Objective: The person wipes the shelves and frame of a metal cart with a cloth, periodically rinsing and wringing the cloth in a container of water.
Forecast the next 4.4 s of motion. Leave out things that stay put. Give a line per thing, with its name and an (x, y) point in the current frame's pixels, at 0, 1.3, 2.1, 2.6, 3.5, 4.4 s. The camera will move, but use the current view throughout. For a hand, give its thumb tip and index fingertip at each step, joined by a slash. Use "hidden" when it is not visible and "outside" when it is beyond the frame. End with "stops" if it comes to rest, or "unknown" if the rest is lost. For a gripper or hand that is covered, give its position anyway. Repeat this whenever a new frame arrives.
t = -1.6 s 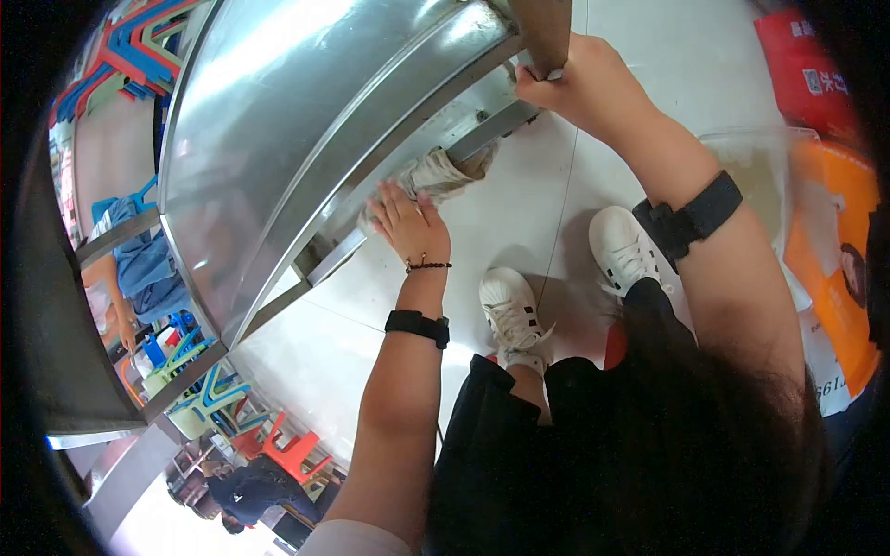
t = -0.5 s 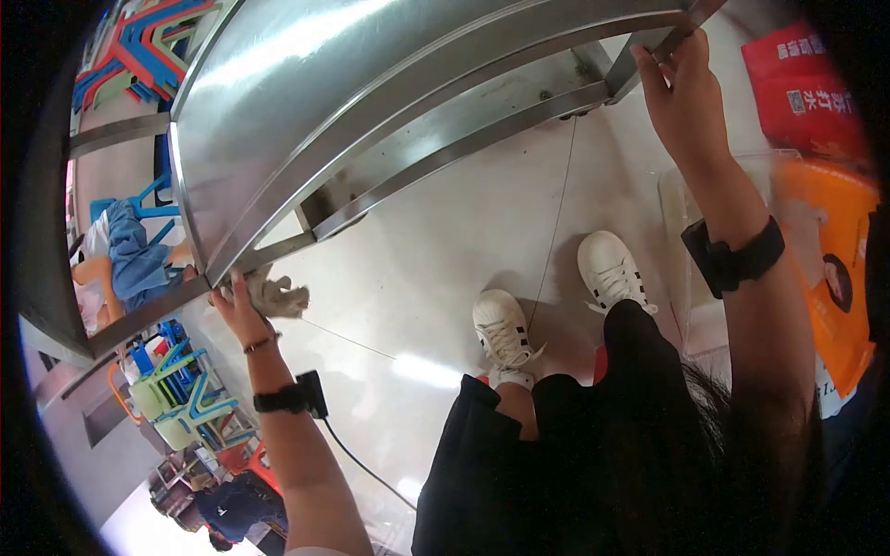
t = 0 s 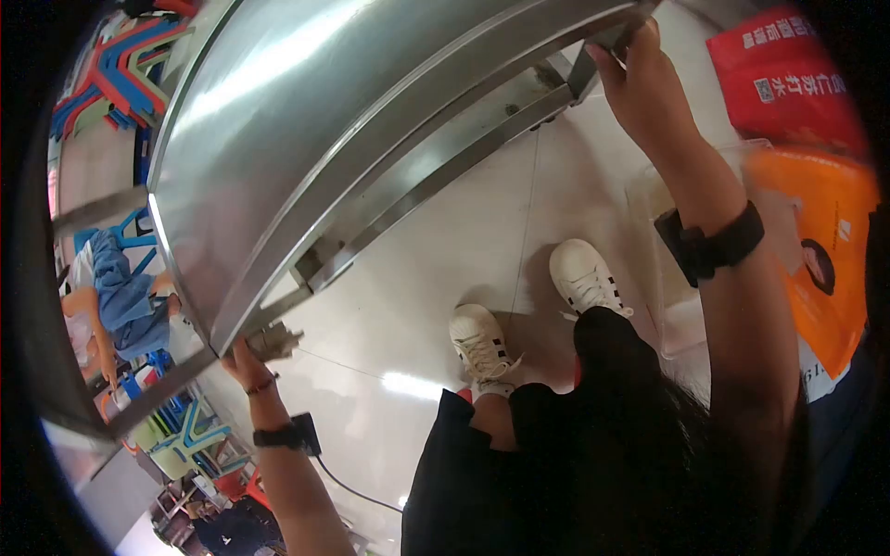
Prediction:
stainless steel cart: (299, 104) (358, 20) hidden hidden hidden (131, 46)
grey-beige cloth: (271, 342) hidden (289, 460) (190, 471) (191, 550) (175, 503)
left hand: (237, 330)/(231, 320) (347, 318)/(370, 309) (269, 452)/(261, 436) (131, 447)/(104, 409) unknown

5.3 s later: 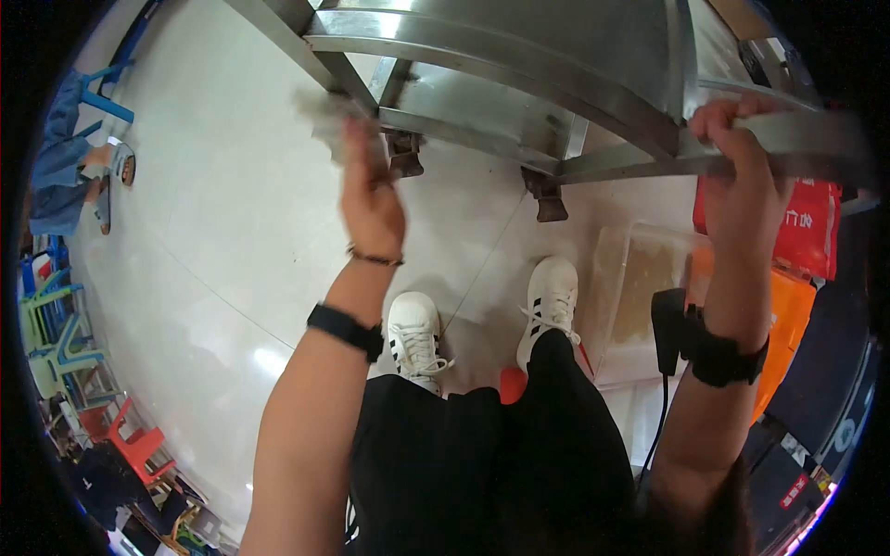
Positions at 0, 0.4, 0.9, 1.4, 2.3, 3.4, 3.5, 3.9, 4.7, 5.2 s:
stainless steel cart: (508, 21) (505, 39) (516, 54) (521, 53) (551, 70) (555, 86) (552, 82) (553, 84) (551, 83) (539, 87)
grey-beige cloth: (334, 125) (469, 130) (390, 126) (462, 166) (488, 164) (504, 192) (557, 197) (424, 193) (557, 176) (546, 197)
left hand: (386, 168)/(366, 129) (496, 169)/(503, 136) (402, 166)/(407, 130) (490, 194)/(504, 163) (464, 181)/(483, 152) (407, 147)/(398, 131) (422, 152)/(414, 138) (425, 159)/(419, 146) (422, 151)/(419, 146) (407, 157)/(395, 136)
right hand: (725, 126)/(733, 114) (744, 162)/(746, 133) (750, 196)/(750, 150) (753, 191)/(765, 207) (515, 212)/(505, 177) (542, 184)/(540, 182) (586, 186)/(585, 186) (448, 178)/(452, 176) (541, 192)/(545, 191) (567, 217)/(575, 202)

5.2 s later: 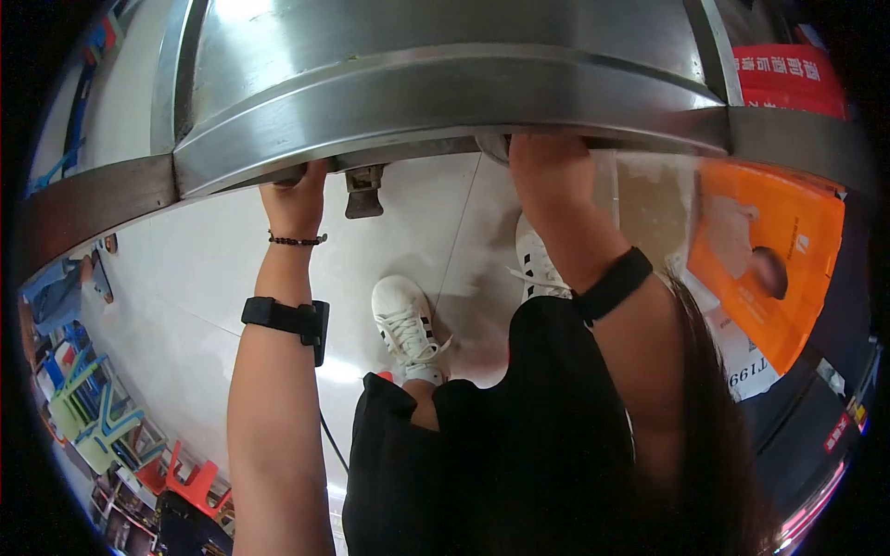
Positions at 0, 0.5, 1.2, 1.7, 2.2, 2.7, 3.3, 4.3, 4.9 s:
stainless steel cart: (445, 25) (448, 28) (463, 29) (474, 35) (491, 23) (480, 27) (478, 21) (486, 26) (498, 29)
grey-beige cloth: (495, 147) (431, 147) (489, 139) (422, 155) hidden hidden hidden (566, 148) (591, 141)
left hand: (322, 153)/(304, 136) (326, 150)/(323, 144) (347, 150)/(346, 144) (357, 157)/(356, 147) (376, 159)/(363, 151) (369, 162)/(357, 152) (367, 161)/(359, 154) (370, 158)/(366, 149) (372, 157)/(373, 151)
right hand: (527, 164)/(532, 144) (461, 160)/(458, 156) (513, 142)/(515, 131) (446, 153)/(450, 146) (537, 145)/(542, 137) (505, 157)/(507, 153) (383, 167)/(384, 163) (553, 149)/(561, 131) (559, 155)/(572, 146)

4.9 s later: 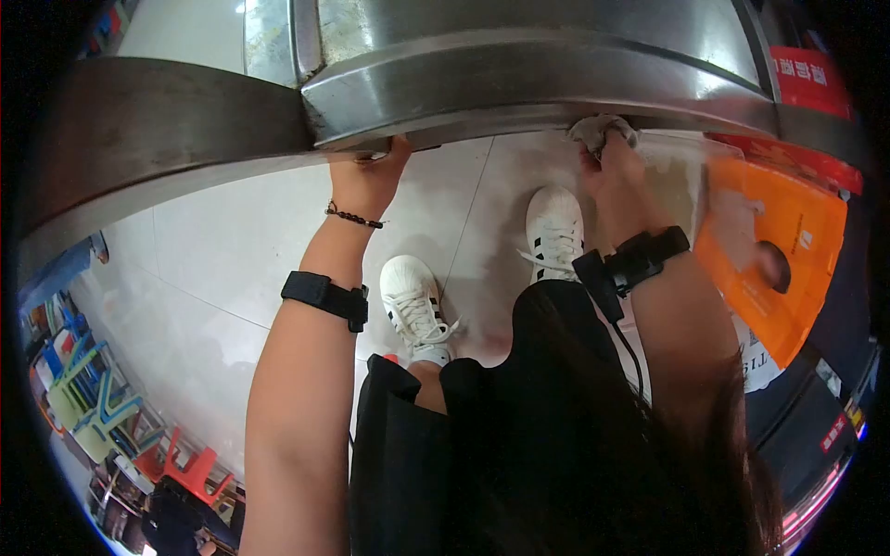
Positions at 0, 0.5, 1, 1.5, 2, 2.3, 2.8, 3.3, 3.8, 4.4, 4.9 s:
stainless steel cart: (526, 22) (518, 12) (509, 15) (509, 24) (511, 18) (503, 18) outside outside outside (214, 37) (172, 70)
grey-beige cloth: (602, 132) (446, 142) (597, 148) (408, 160) (452, 168) (481, 175) (532, 188) (669, 301) (717, 249) (571, 130) outside
left hand: (399, 135)/(400, 129) (395, 137)/(389, 126) (388, 143)/(379, 129) (394, 144)/(383, 134) (392, 147)/(381, 137) (388, 144)/(379, 137) (348, 135)/(338, 128) (413, 210)/(364, 151) (581, 164)/(581, 146) (259, 306)/(245, 309) (221, 333)/(207, 328)
right hand: (571, 144)/(584, 136) (430, 147)/(435, 139) (601, 142)/(600, 138) (421, 147)/(419, 144) (530, 147)/(532, 145) (416, 171)/(414, 165) (588, 193)/(593, 187) (711, 308)/(699, 253) (755, 251)/(741, 213) (585, 131)/(576, 111) (498, 6)/outside

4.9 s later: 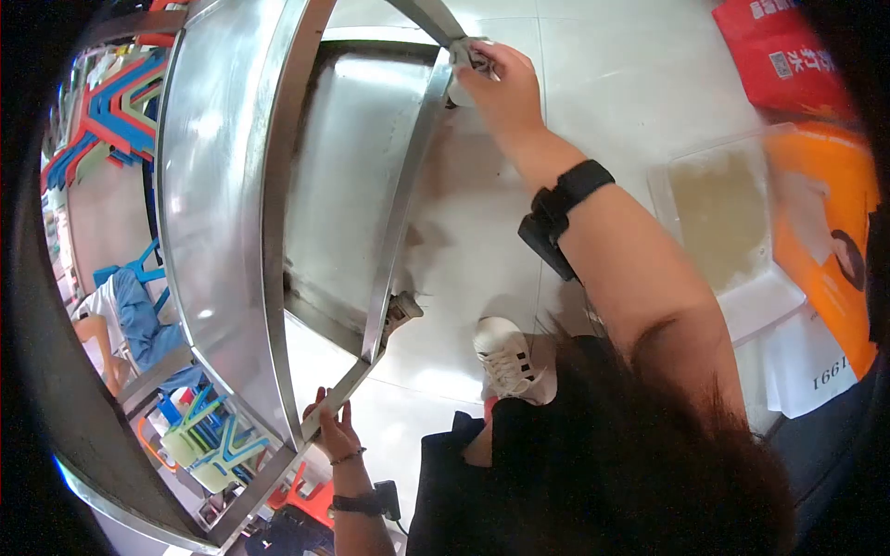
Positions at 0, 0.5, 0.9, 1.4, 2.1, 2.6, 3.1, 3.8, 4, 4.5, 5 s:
stainless steel cart: (222, 215) (227, 238) (231, 249) (233, 253) (240, 240) (245, 225) (248, 224) (245, 220) (226, 225) (207, 198) (210, 198)
grey-beige cloth: (470, 58) (418, 186) (410, 190) (395, 310) (399, 214) (409, 50) (427, 71) (385, 99) hidden hidden hidden
left hand: (326, 408)/(315, 404) (336, 406)/(325, 402) (339, 404)/(328, 401) (338, 401)/(331, 395) (338, 402)/(331, 394) (338, 406)/(330, 398) (339, 411)/(334, 405) (314, 398)/(307, 394) (283, 380)/(283, 379) (212, 382)/(167, 348) (243, 406)/(207, 390)
right hand: (468, 70)/(476, 54) (416, 233)/(406, 200) (413, 229)/(399, 197) (396, 350)/(377, 326) (409, 241)/(396, 230) (429, 58)/(414, 52) (424, 26)/(411, 11) (356, 59)/(359, 37) (349, 107)/(350, 78) (323, 207)/(318, 177) (354, 327)/(345, 289)

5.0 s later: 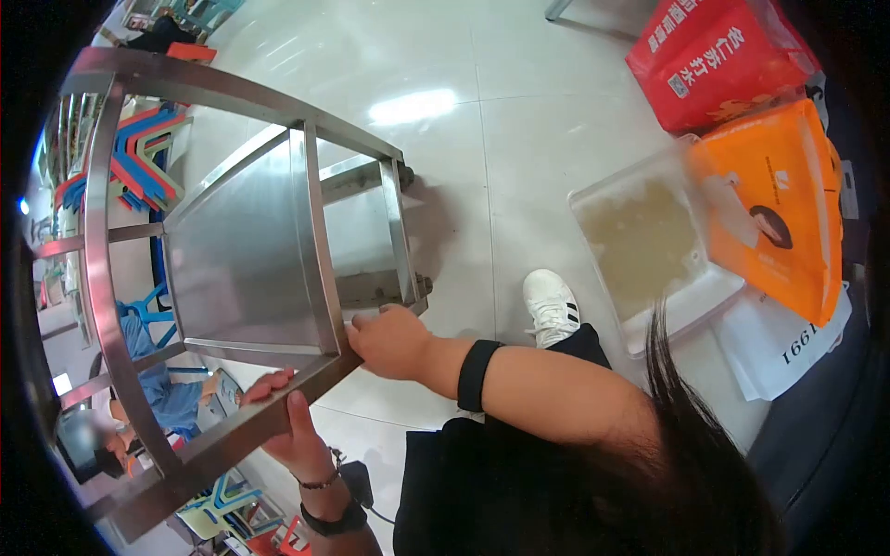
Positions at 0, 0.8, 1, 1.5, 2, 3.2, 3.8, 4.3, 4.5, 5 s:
stainless steel cart: (243, 257) (273, 294) (299, 280) (313, 259) (316, 254) (253, 252) stops
grey-beige cloth: hidden (599, 248) (654, 246) (652, 253) (628, 270) (733, 303) hidden hidden hidden (724, 291)
left hand: (299, 393)/(271, 383) (317, 480)/(289, 462) (320, 484)/(290, 467) (314, 483)/(285, 465) (307, 482)/(276, 457) (756, 397)/(761, 386) (718, 284)/(736, 291) (714, 252)/(718, 282) (714, 277)/(708, 294) (720, 270)/(713, 280)
right hand: (368, 360)/(362, 332) (621, 241)/(618, 227) (661, 242)/(664, 230) (634, 285)/(632, 255) (625, 288)/(632, 256) (748, 269)/(742, 273) (736, 285)/(731, 297) (717, 256)/(713, 270) (714, 253)/(712, 274) (715, 266)/(711, 282)

